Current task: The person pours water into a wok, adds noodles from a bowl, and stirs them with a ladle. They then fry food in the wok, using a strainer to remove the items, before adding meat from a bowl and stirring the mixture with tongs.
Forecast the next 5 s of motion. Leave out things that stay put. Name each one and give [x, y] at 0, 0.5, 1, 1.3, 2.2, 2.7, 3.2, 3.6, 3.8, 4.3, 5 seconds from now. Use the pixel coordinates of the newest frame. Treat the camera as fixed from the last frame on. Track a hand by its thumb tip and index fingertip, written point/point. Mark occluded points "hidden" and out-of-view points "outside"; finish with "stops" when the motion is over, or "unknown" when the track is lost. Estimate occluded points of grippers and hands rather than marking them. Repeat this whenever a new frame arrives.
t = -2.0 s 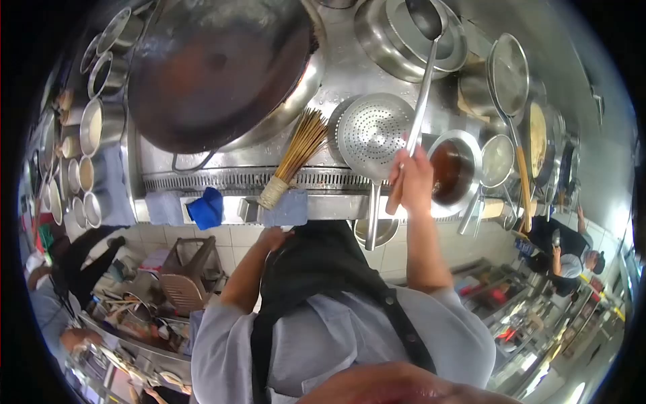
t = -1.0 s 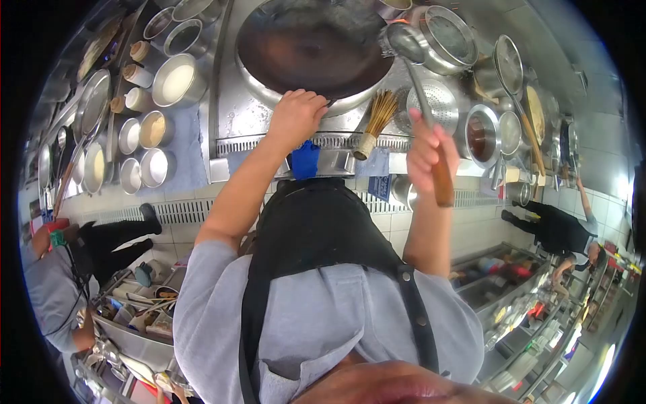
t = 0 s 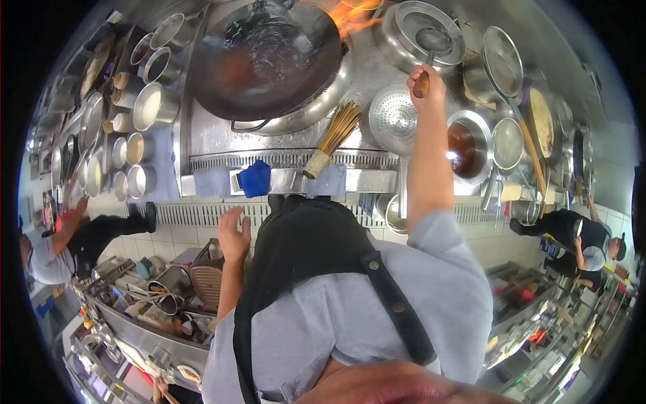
steel ladle with wooden grip: [430, 59] [355, 99] [353, 127] [351, 137] hidden hidden hidden hidden [355, 145] stops
shallow steel bowl: hidden hidden hidden hidden [490, 343] [490, 343] [484, 336] [475, 298] [450, 286] [238, 179] [227, 50]
yellow noodles: hidden hidden hidden hidden [491, 344] [491, 344] [484, 336] [471, 291] [442, 270] [235, 150] [261, 60]
left hand: [245, 218]/[242, 210] [237, 217]/[234, 209] [224, 252]/[222, 248] [249, 242]/[248, 235] [437, 320]/[436, 316] [486, 347]/[483, 343] [484, 330]/[483, 328] [465, 291]/[463, 289] [425, 287]/[420, 287] [215, 192]/[218, 198] [221, 63]/[219, 52]
right hand: [423, 66]/[420, 66] [365, 129]/[338, 114] [322, 166]/[344, 157] [332, 175]/[346, 161] [380, 349]/[381, 346] [425, 355]/[421, 352] [441, 354]/[438, 352] [448, 332]/[449, 326] [449, 317]/[449, 309] [394, 291]/[397, 283] [359, 270]/[362, 261]

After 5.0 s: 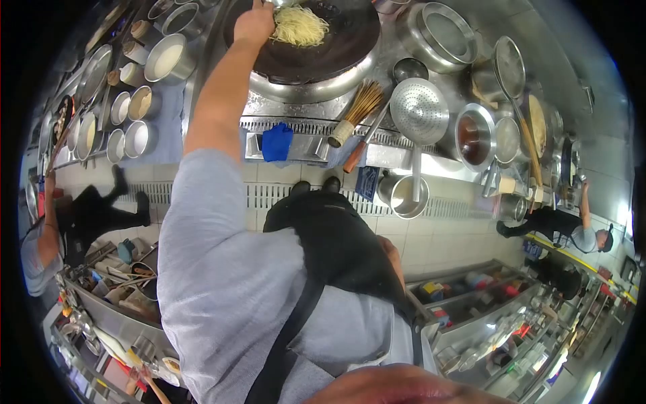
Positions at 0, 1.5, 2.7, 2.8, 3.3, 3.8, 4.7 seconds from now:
steel ladle with wooden grip: [384, 113] [330, 37] [332, 52] [351, 55] [371, 67] [378, 103] [356, 93]
shallow steel bowl: [281, 4] [183, 96] [224, 101] [224, 98] [209, 104] [280, 120] [452, 323]
yellow noodles: [300, 26] [300, 26] [285, 36] [293, 32] [304, 27] stops
left hand: [267, 17]/[266, 7] [181, 126]/[183, 130] [220, 139]/[222, 142] [218, 135]/[219, 140] [202, 138]/[205, 137] [250, 147]/[249, 150] [427, 301]/[426, 297]
right hand: [374, 244]/[376, 236] [329, 100]/[341, 72] [350, 110]/[353, 85] [353, 110]/[360, 84] [341, 119]/[361, 96] [365, 150]/[375, 137] [440, 331]/[439, 329]

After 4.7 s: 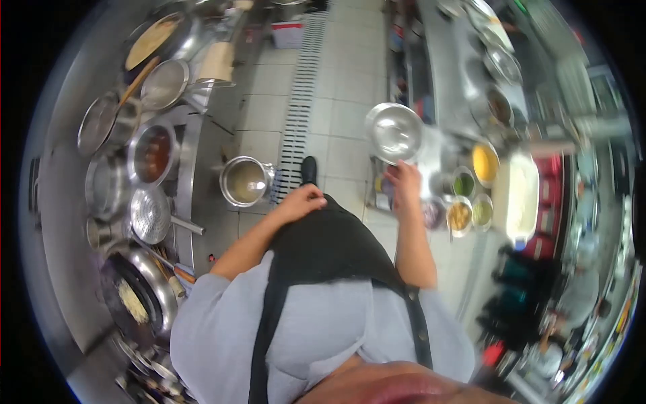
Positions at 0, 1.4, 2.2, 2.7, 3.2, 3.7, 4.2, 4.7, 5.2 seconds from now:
steel ladle with wooden grip: hidden outside outside outside outside [187, 2] outside outside outside
large mesh strainer with wooden handle: [98, 124] [98, 124] [98, 124] [98, 124] [97, 112] [115, 68] [131, 49] [139, 38] [129, 51]
golden fried meat piece: hidden hidden hidden hidden hidden hidden outside outside [137, 13]
left hand: [323, 201]/[322, 198] [226, 79]/[227, 85] [213, 79]/[216, 84] [146, 79]/[154, 79] [146, 62]/[147, 63] [172, 46]/[168, 51] [183, 39]/[171, 46] [185, 22]/[179, 29] [176, 24]/[174, 27]
right hand: [400, 161]/[397, 160] [239, 31]/[240, 36] [220, 21]/[223, 24] outside outside outside outside outside outside

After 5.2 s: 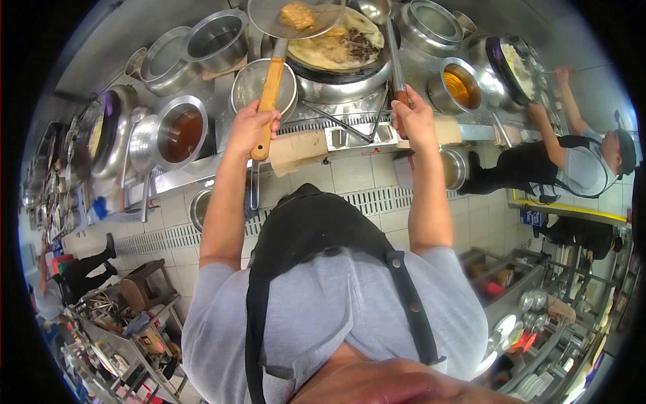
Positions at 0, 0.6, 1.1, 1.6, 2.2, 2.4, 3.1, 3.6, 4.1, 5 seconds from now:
steel ladle with wooden grip: [395, 56] [364, 54] [346, 60] [342, 70] [343, 73] [337, 72] [366, 35] [363, 28] [375, 12] [318, 27]
large mesh strainer with wooden handle: [296, 14] [273, 13] [272, 15] [270, 18] [270, 14] [271, 14] [314, 15] [310, 3] outside [281, 19]
golden fried meat piece: [297, 15] [275, 14] [275, 17] [272, 20] [276, 15] [276, 17] [320, 22] [307, 7] [276, 3] [238, 34]
golden fried meat piece: hidden hidden [303, 39] [304, 49] [309, 49] [310, 50] [340, 4] outside outside outside
left hand: [277, 114]/[278, 110] [261, 115]/[260, 112] [263, 118]/[262, 116] [261, 121]/[260, 119] [264, 116]/[262, 113] [265, 121]/[263, 119] [288, 117]/[288, 113] [281, 112]/[283, 105] [265, 112]/[264, 104] [228, 120]/[235, 115]
right hand: [394, 102]/[404, 85] [370, 86]/[367, 85] [357, 80]/[356, 84] [353, 91]/[355, 97] [349, 97]/[348, 101] [353, 88]/[347, 92] [371, 76]/[372, 69] [366, 82]/[377, 63] [354, 62]/[376, 37] [302, 55]/[301, 54]

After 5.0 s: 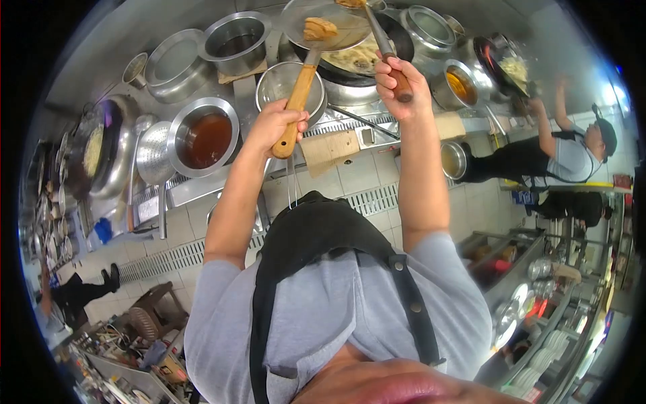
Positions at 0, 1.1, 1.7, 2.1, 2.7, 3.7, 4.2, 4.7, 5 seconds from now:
steel ladle with wooden grip: [378, 35] [513, 333] [502, 338] [512, 243] [268, 49] [526, 264] [514, 330] [528, 303] [508, 191]
large mesh strainer with wooden handle: [326, 23] [238, 27] [234, 30] [236, 28] [245, 19] [236, 25] [239, 25] [235, 21] [230, 42]
golden fried meat piece: [320, 29] [269, 49] [266, 56] [258, 43] hidden [547, 229] [527, 327] hidden hidden
golden fried meat piece: [350, 3] [521, 322] [507, 324] [507, 324] [507, 324] [507, 324] hidden hidden hidden
left hand: [306, 112]/[308, 108] [241, 80]/[245, 80] [250, 80]/[252, 77] [254, 88]/[253, 88] [241, 106]/[238, 101] [235, 102]/[240, 102] [230, 105]/[232, 111] [224, 115]/[231, 117] [266, 149]/[277, 158]
right hand: [394, 60]/[391, 59] [501, 331]/[499, 330] [487, 329]/[491, 334] [477, 284]/[483, 268] [277, 72]/[276, 70] [508, 286]/[504, 281] [504, 327]/[502, 327] [497, 313]/[505, 311] [484, 244]/[491, 224]

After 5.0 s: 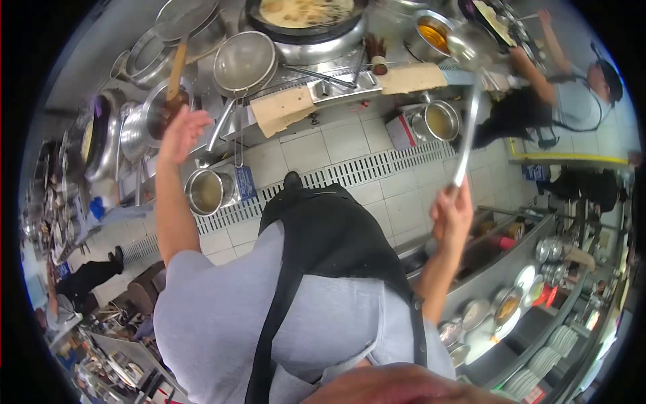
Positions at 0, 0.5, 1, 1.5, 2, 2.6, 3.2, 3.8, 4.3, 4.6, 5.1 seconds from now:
steel ladle with wooden grip: [471, 116] [306, 15] [357, 25] [412, 46] [398, 45] [400, 56] stops
fine mesh skimmer with wire handle: [244, 62] [244, 62] [244, 62] [244, 62] [244, 62] [244, 62] [257, 75] [245, 76] [264, 28] outside [309, 9]
left hand: [187, 107]/[203, 114] [239, 190]/[241, 195] [296, 156]/[293, 159] [361, 110]/[359, 112] [351, 123]/[350, 122] [216, 158]/[223, 151] [184, 139]/[171, 133] [217, 158]/[216, 149] [174, 127]/[172, 121] [182, 90]/[180, 85] [278, 173]/[277, 174]
right hand: [444, 193]/[460, 169] [308, 41]/[314, 24] [361, 40]/[364, 25] [422, 82]/[426, 65] [403, 82]/[407, 66] [243, 137]/[248, 143] [229, 136]/[235, 142] [218, 138]/[224, 145] [333, 65]/[331, 59] [359, 7]/outside [378, 29]/[368, 17]

